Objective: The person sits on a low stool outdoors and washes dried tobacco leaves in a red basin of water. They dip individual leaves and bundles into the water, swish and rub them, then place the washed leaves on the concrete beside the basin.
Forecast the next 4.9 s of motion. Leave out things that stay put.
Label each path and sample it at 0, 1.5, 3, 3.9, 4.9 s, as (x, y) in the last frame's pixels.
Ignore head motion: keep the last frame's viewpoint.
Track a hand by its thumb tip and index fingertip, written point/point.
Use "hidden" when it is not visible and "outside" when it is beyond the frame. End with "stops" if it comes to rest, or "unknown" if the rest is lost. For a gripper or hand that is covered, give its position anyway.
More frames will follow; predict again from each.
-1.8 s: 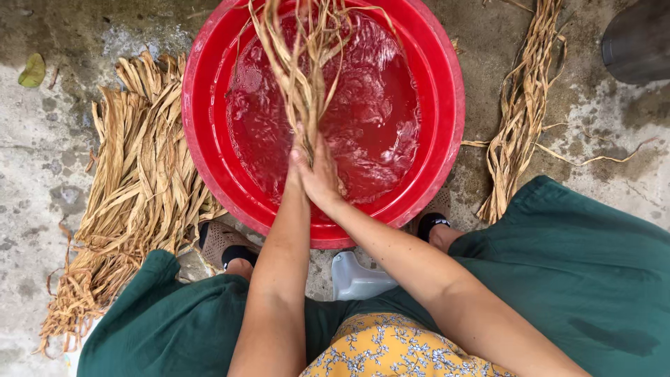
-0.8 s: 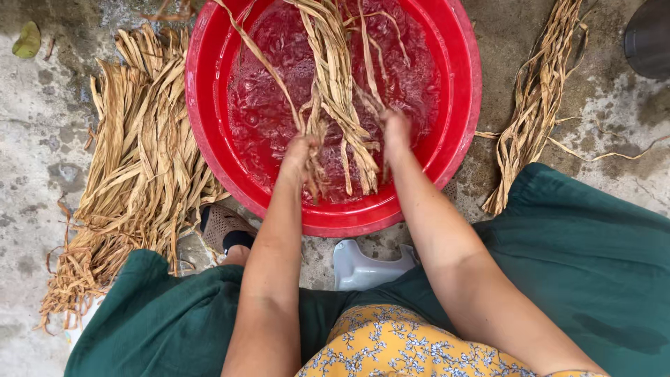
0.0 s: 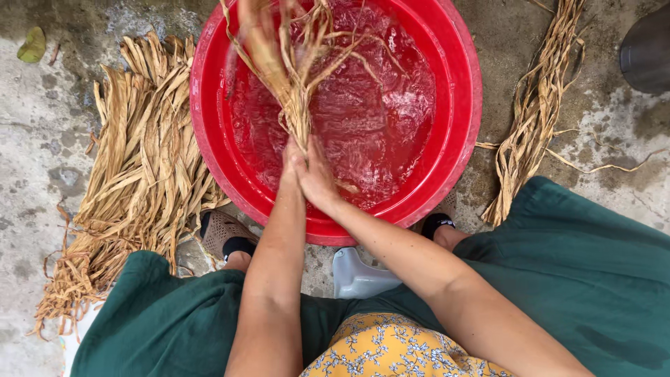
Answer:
bundle of dried tobacco leaves: (293, 92) (334, 90) (332, 107) (322, 110) (354, 141)
left hand: (302, 124)/(317, 122) (310, 114)/(334, 116) (357, 130)/(343, 141) (310, 108)/(330, 107) (386, 161)/(383, 145)
right hand: (305, 143)/(309, 129) (324, 127)/(326, 122) (358, 95)/(351, 104) (315, 105)/(320, 90) (344, 100)/(356, 90)

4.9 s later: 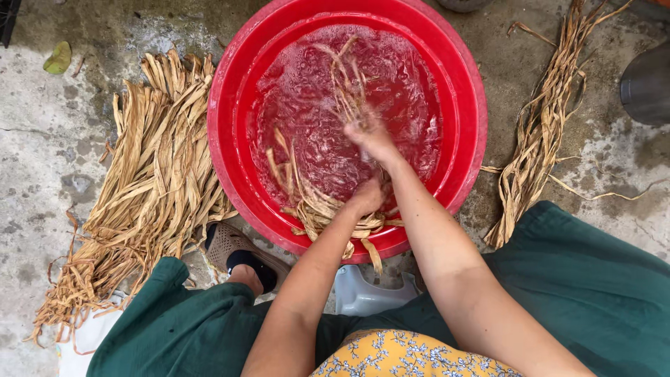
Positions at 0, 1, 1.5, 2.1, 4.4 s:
bundle of dried tobacco leaves: (361, 162) (352, 192) (358, 195) (359, 197) (320, 161)
left hand: (392, 182)/(389, 166) (303, 140)/(322, 146) (311, 137)/(327, 135) (333, 144)/(348, 136) (333, 175)/(335, 141)
right hand: (353, 123)/(364, 114) (313, 159)/(313, 140) (314, 158)/(316, 134) (313, 150)/(316, 132) (318, 145)/(322, 126)

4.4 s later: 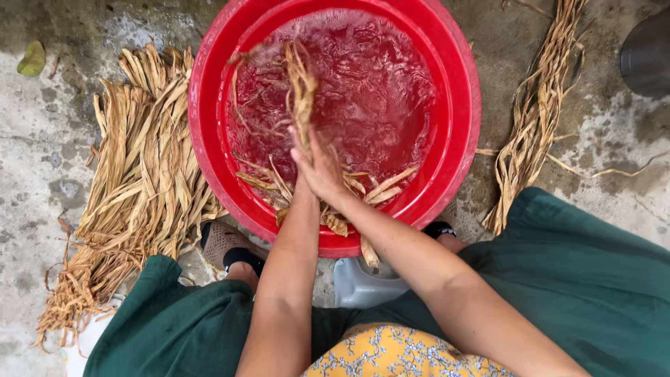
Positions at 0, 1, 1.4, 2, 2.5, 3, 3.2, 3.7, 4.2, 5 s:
bundle of dried tobacco leaves: (309, 152) (329, 114) (300, 103) (311, 106) (307, 104) (300, 104) (310, 102) (315, 105) (308, 99) (330, 108)
left hand: (324, 165)/(324, 130) (321, 143)/(313, 150) (311, 133)/(326, 128) (323, 129)/(330, 134) (315, 141)/(329, 133) (302, 134)/(319, 129) (317, 132)/(332, 134) (321, 152)/(338, 148) (307, 137)/(330, 137) (346, 176)/(345, 172)
right hand: (305, 135)/(309, 115) (355, 117)/(370, 119) (306, 136)/(319, 111) (339, 125)/(337, 145) (307, 154)/(318, 128) (308, 157)/(296, 147) (336, 131)/(325, 135) (320, 161)/(321, 156) (310, 157)/(304, 154) (367, 153)/(372, 143)

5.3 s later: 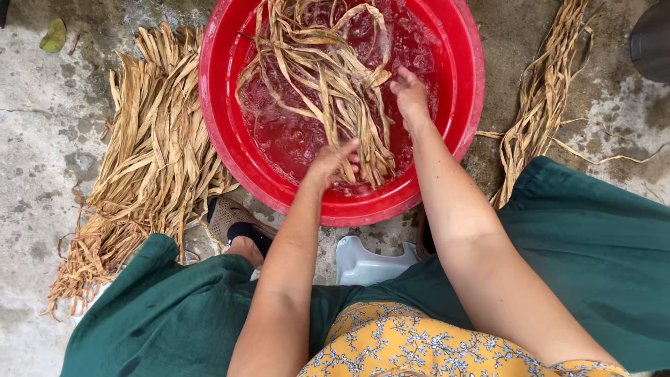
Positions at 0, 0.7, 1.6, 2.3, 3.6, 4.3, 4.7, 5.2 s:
bundle of dried tobacco leaves: (330, 84) (330, 90) (326, 86) (325, 87) (329, 95) (332, 101) (329, 97) (322, 88)
left hand: (357, 140)/(354, 145) (352, 142)/(342, 144) (369, 129)/(361, 118) (352, 121)/(347, 115) (295, 120)/(298, 114) (348, 160)/(343, 166) (353, 157)/(349, 165) (342, 149)/(342, 152)
right hand: (387, 75)/(396, 57) (407, 108)/(408, 105) (377, 110)/(376, 117) (387, 100)/(381, 107) (393, 113)/(393, 114) (366, 154)/(370, 148) (360, 151)/(360, 153) (346, 150)/(346, 152)

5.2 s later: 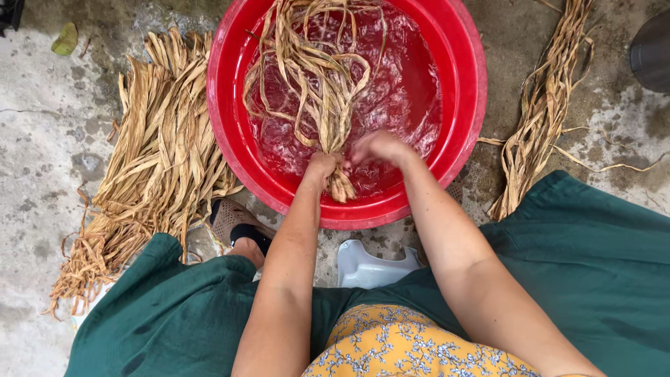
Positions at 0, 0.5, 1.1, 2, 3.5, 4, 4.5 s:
bundle of dried tobacco leaves: (327, 94) (345, 119) (169, 36) (344, 107) stops
left hand: (346, 154)/(346, 157) (376, 197)/(370, 198) (145, 60)/(157, 67) (341, 154)/(335, 159) (345, 171)/(338, 171) (350, 163)/(335, 159) (348, 155)/(346, 150)
right hand: (350, 155)/(350, 157) (365, 142)/(368, 145) (423, 20)/(405, 29) (345, 154)/(355, 158) (361, 164)/(356, 151) (359, 156)/(363, 139) (350, 163)/(344, 145)

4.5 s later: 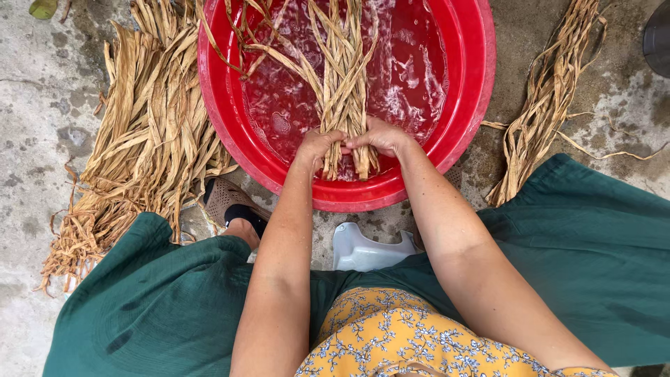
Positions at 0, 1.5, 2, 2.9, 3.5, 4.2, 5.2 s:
bundle of dried tobacco leaves: (342, 86) (333, 80) (338, 68) (322, 73) (300, 100) (328, 47) (357, 46)
left hand: (345, 134)/(344, 130) (360, 136)/(363, 139) (259, 47)/(258, 40) (320, 106)/(320, 111) (263, 48)/(275, 38) (318, 105)/(320, 99) (246, 63)/(264, 55)
right hand: (347, 143)/(342, 124) (352, 168)/(346, 159) (419, 97)/(409, 70) (379, 114)/(383, 102) (370, 153)/(376, 136) (351, 131)/(346, 105) (441, 67)/(437, 35)

